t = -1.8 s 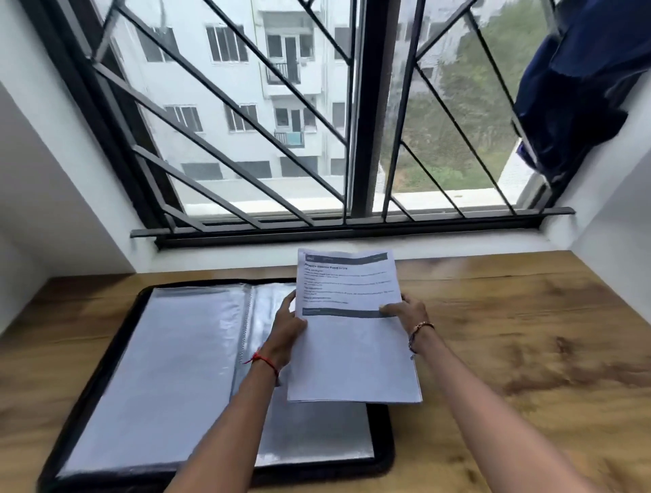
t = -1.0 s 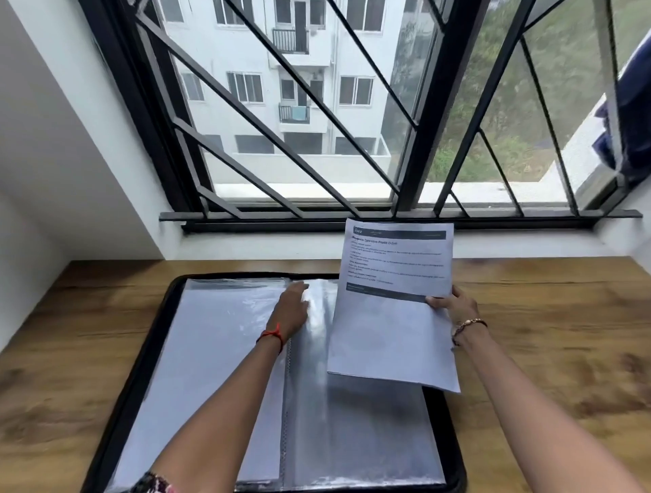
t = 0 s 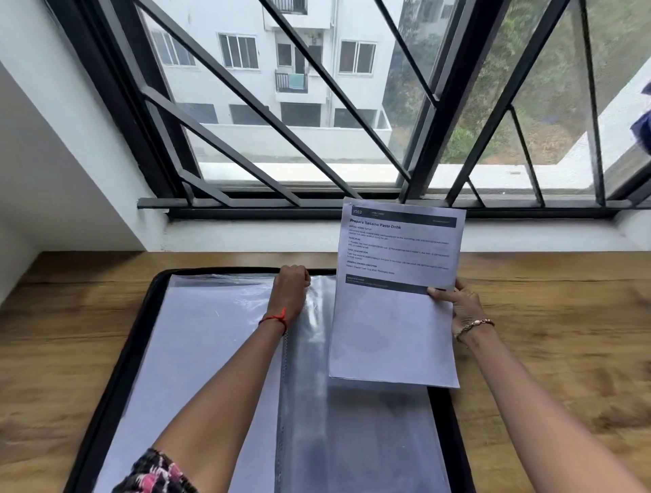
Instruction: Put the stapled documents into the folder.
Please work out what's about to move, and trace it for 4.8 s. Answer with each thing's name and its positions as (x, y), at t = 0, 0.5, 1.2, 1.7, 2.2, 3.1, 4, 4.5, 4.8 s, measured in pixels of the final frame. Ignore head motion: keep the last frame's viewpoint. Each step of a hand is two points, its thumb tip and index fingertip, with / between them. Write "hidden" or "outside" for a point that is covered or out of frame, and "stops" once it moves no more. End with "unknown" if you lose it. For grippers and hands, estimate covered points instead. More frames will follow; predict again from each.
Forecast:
stapled printed documents: (397, 291) (395, 289) (399, 284) (402, 279) (391, 202) (324, 193) (315, 216) (313, 217) (312, 230)
left hand: (300, 283)/(306, 282) (312, 276)/(309, 278) (314, 284)/(311, 271) (315, 286)/(313, 283) (303, 300)/(312, 296) (345, 287)/(345, 287) (357, 283)/(357, 287) (381, 283)/(379, 285) (394, 279)/(395, 285)
right hand: (431, 295)/(431, 273) (432, 294)/(429, 272) (435, 287)/(434, 264) (440, 284)/(438, 262) (425, 204)/(438, 184) (361, 178)/(352, 155) (349, 204)/(343, 186) (346, 207)/(346, 185) (343, 210)/(345, 195)

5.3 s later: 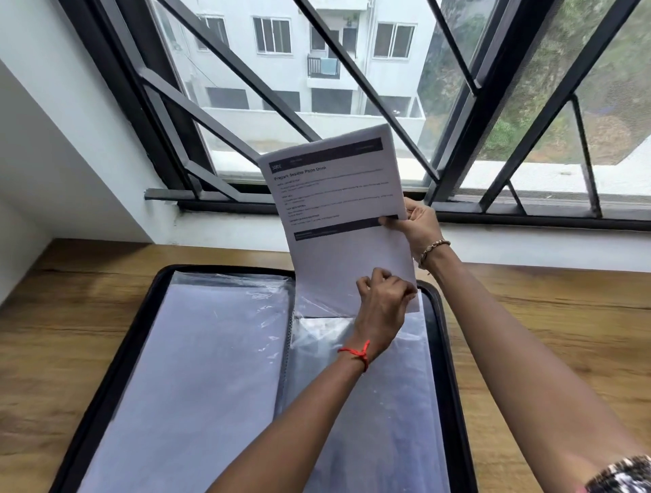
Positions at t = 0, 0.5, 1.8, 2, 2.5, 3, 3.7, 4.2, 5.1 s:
stapled printed documents: (344, 226) (352, 250) (363, 328) (361, 330) (363, 368) (361, 401) (360, 415) stops
left hand: (406, 291)/(409, 290) (411, 281)/(417, 283) (373, 346)/(351, 309) (372, 349)/(347, 311) (364, 356)/(340, 317) (359, 381)/(335, 326) (306, 420)/(298, 385) (268, 423)/(260, 372) (117, 422)/(113, 438)
right hand: (377, 225)/(380, 207) (389, 251)/(390, 240) (408, 274)/(412, 270) (362, 256)/(360, 236) (351, 271)/(346, 273) (350, 291)/(337, 296) (307, 406)/(319, 355) (389, 403)/(423, 375) (212, 411)/(236, 361)

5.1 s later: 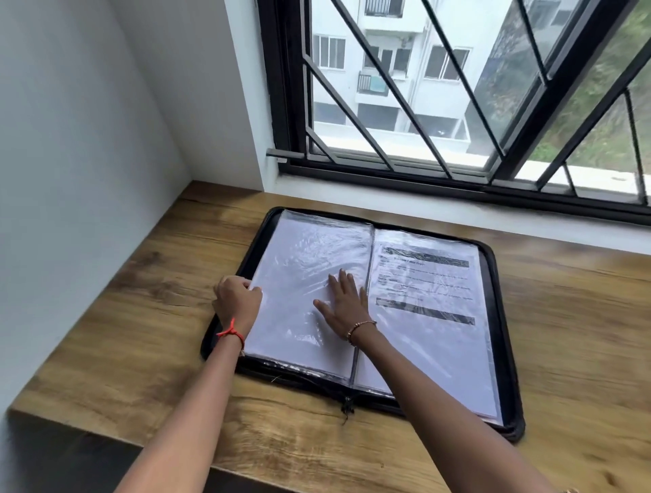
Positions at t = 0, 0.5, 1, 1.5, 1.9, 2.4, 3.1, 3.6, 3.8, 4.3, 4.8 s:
left hand: (253, 293)/(255, 299) (311, 250)/(329, 255) (428, 306)/(433, 307) (419, 348)/(405, 291) (417, 340)/(402, 289) (403, 287)/(388, 256) (383, 257)/(374, 244) (381, 266)/(375, 247) (384, 266)/(380, 244) (385, 274)/(379, 262) (389, 267)/(379, 244)
right hand: (317, 298)/(332, 272) (350, 256)/(362, 240) (475, 270)/(457, 291) (437, 314)/(449, 285) (429, 294)/(445, 277) (405, 242)/(412, 224) (373, 225)/(392, 240) (370, 212)/(375, 246) (374, 202)/(376, 243) (400, 233)/(400, 226) (448, 266)/(462, 250)

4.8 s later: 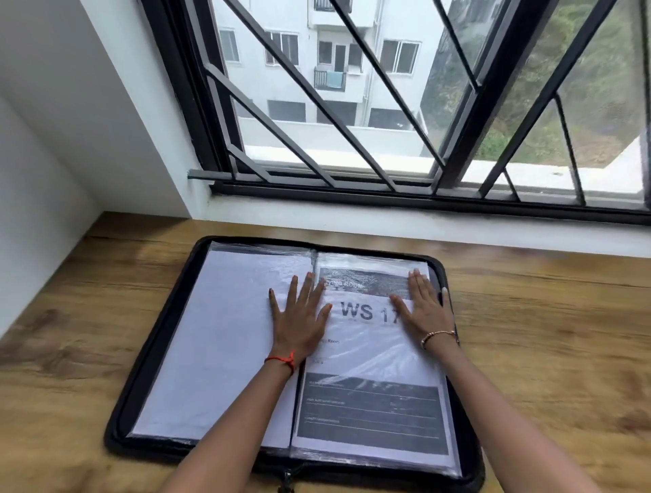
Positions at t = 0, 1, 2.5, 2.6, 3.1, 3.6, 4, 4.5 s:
left hand: (331, 302)/(321, 274) (189, 319)/(180, 326) (335, 402)/(321, 360) (339, 399)/(324, 355) (359, 431)/(332, 365) (345, 365)/(329, 331) (341, 307)/(323, 285) (326, 290)/(315, 273)
right hand: (394, 295)/(411, 270) (244, 323)/(262, 290) (402, 370)/(425, 336) (366, 378)/(388, 338) (384, 422)/(409, 358) (380, 333)/(394, 318) (348, 274)/(358, 252) (336, 263)/(335, 257)

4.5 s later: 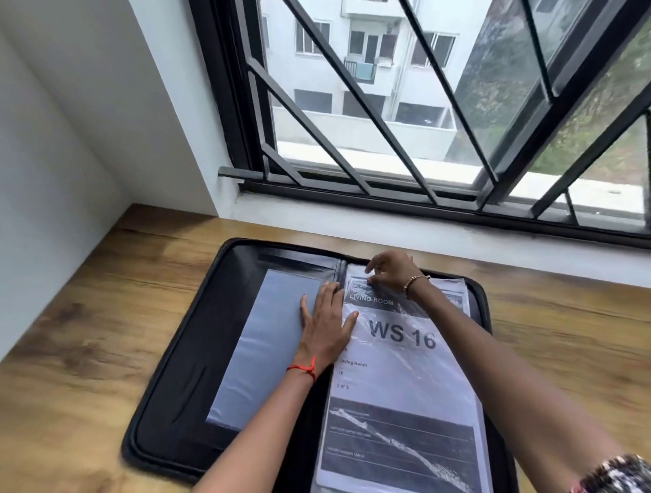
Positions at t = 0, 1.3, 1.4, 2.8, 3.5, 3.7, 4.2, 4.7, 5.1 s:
left hand: (358, 310)/(345, 286) (357, 311)/(344, 288) (359, 311)/(344, 287) (364, 407)/(354, 353) (318, 423)/(303, 378) (277, 425)/(259, 383) (196, 391)/(175, 365) (169, 372)/(159, 378) (167, 367)/(164, 370)
right hand: (367, 277)/(366, 270) (337, 257)/(345, 285) (338, 257)/(346, 284) (373, 414)/(381, 358) (434, 431)/(468, 397) (400, 414)/(433, 374) (273, 390)/(299, 348) (242, 405)/(269, 371) (254, 414)/(279, 385)

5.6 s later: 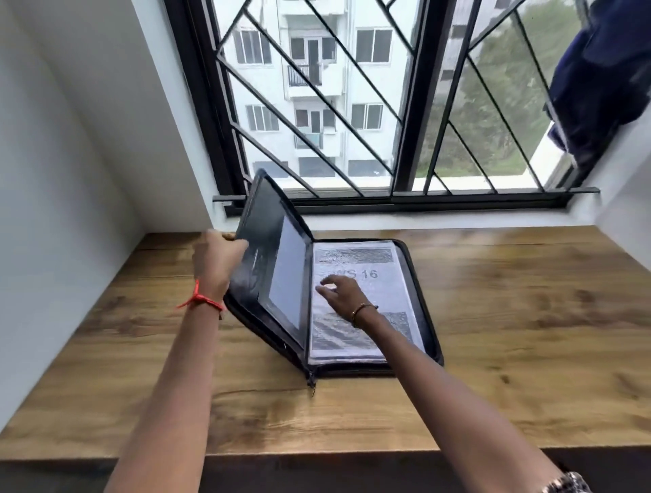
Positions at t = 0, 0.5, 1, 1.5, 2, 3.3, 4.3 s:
black zip folder with clear sleeves: (320, 295) (372, 293) stops
left hand: (244, 243)/(244, 246) (367, 322)/(373, 309) (345, 356)/(359, 335) (318, 339)/(338, 331) (336, 332)/(344, 328) (341, 342)/(346, 330) (344, 337)/(354, 331)
right hand: (317, 285)/(322, 284) (422, 273)/(424, 285) (433, 341)/(437, 347) (329, 385)/(326, 386) (322, 377)/(317, 375) (396, 373)/(404, 372) (437, 365)/(430, 360)

